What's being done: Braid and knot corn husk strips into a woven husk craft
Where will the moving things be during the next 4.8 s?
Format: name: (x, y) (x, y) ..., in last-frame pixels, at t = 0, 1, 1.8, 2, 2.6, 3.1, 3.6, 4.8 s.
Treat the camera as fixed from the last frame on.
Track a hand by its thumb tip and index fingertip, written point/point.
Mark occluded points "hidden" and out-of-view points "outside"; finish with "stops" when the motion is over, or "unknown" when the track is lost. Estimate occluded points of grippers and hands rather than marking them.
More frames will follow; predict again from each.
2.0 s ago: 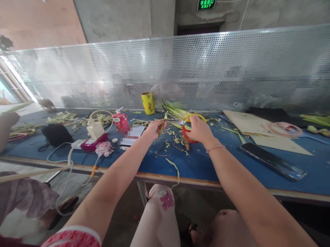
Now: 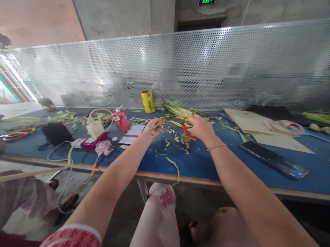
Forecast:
scissors with red and yellow handles: (184, 123) (178, 127) (187, 122) (187, 123) (197, 120) (181, 128) (180, 129) (189, 121)
left hand: (161, 119)/(162, 118) (162, 119)/(162, 119) (162, 120)/(160, 118) (162, 120)/(160, 118) (162, 122)/(161, 118) (165, 116)/(163, 120) (168, 119)/(166, 122) (162, 119)/(160, 116)
right hand: (185, 127)/(187, 123) (176, 128)/(183, 123) (182, 120)/(189, 125) (182, 124)/(188, 126) (193, 122)/(197, 124) (176, 130)/(182, 129) (174, 131)/(180, 131) (182, 119)/(190, 124)

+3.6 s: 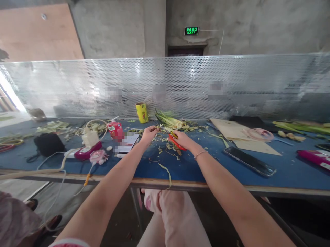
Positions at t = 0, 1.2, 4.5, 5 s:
scissors with red and yellow handles: (172, 137) (180, 130) (203, 141) (203, 141)
wide pale corn husk leaf: hidden hidden (180, 118) (172, 120)
left hand: (161, 128)/(160, 131) (156, 128)/(154, 126) unknown
right hand: (167, 139)/(173, 139) (174, 129)/(181, 133) (191, 127)/(189, 126) (179, 126)/(179, 122)

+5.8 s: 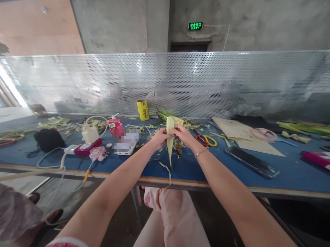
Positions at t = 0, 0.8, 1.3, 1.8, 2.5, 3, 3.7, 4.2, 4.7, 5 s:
wide pale corn husk leaf: (170, 137) (167, 138) (167, 140) (169, 141) (168, 139) (167, 134) (163, 135) (167, 136) (166, 140) (166, 140)
left hand: (176, 136)/(172, 131) (173, 132)/(168, 130) (174, 130)/(170, 130) (174, 133)/(174, 130) (172, 130)/(171, 127) (172, 122)/(173, 121) (169, 126)/(168, 129) (171, 132)/(168, 134) (171, 137)/(169, 139) (169, 134)/(166, 139)
right hand: (170, 129)/(170, 131) (174, 128)/(175, 125) (176, 127)/(179, 125) (172, 127)/(173, 125) (174, 126)/(176, 124) (176, 123)/(179, 125) (175, 129)/(176, 130) (176, 133)/(177, 133) (173, 135)/(172, 135) (173, 135)/(176, 137)

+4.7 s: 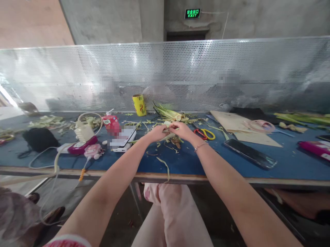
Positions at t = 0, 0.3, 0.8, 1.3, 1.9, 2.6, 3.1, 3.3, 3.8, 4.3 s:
scissors with red and yellow handles: (202, 133) (202, 133) (199, 134) (200, 132) (204, 116) (198, 135) stops
right hand: (170, 130)/(169, 130) (170, 130)/(173, 132) (198, 132)/(200, 131) (200, 133)/(202, 134) (195, 113)/(197, 117) (195, 141)/(198, 133) (194, 139)/(201, 135) stops

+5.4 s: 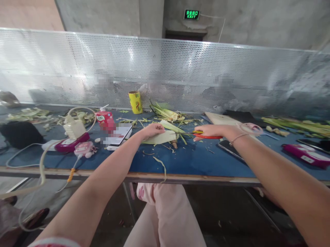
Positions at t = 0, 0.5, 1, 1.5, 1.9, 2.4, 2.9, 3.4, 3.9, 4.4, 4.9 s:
wide pale corn husk leaf: (161, 139) (161, 139) (162, 139) (162, 139) (161, 137) (162, 138) (162, 138) (161, 135) (157, 132) (162, 136) (161, 140)
left hand: (167, 132)/(164, 132) (168, 132)/(164, 132) (168, 133)/(164, 133) (168, 133)/(164, 133) (167, 132)/(164, 132) (167, 132)/(164, 132) (167, 132)/(164, 132) (166, 131)/(163, 131) (159, 119)/(158, 120) (160, 124)/(161, 122) (167, 123)/(163, 124)
right hand: (194, 141)/(199, 137) (190, 142)/(195, 139) (191, 142)/(196, 139) (192, 142)/(199, 138) (199, 142)/(202, 138) (192, 143)/(194, 140) (191, 144)/(196, 141) (197, 141)/(203, 138) (183, 118)/(185, 120) (164, 119)/(165, 120) (164, 125)/(165, 124)

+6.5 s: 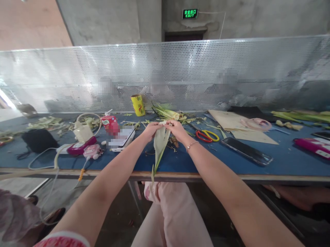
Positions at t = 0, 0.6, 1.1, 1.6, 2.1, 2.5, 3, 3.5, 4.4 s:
wide pale corn husk leaf: (160, 141) (151, 138) (157, 141) (157, 140) (153, 139) (159, 131) (163, 124) (162, 126) (160, 125)
left hand: (166, 125)/(164, 126) (156, 119)/(155, 124) (167, 125)/(162, 126) (165, 125)/(163, 127) (157, 120)/(156, 125) (149, 120)/(148, 123) (168, 128)/(165, 127) (164, 124)/(163, 126) (163, 123)/(161, 125)
right hand: (164, 125)/(165, 126) (163, 129)/(165, 129) (163, 125)/(165, 125) (165, 124)/(165, 125) (162, 124)/(162, 126) (170, 118)/(171, 118) (170, 118)/(174, 114) (162, 124)/(167, 124) (162, 126)/(163, 127)

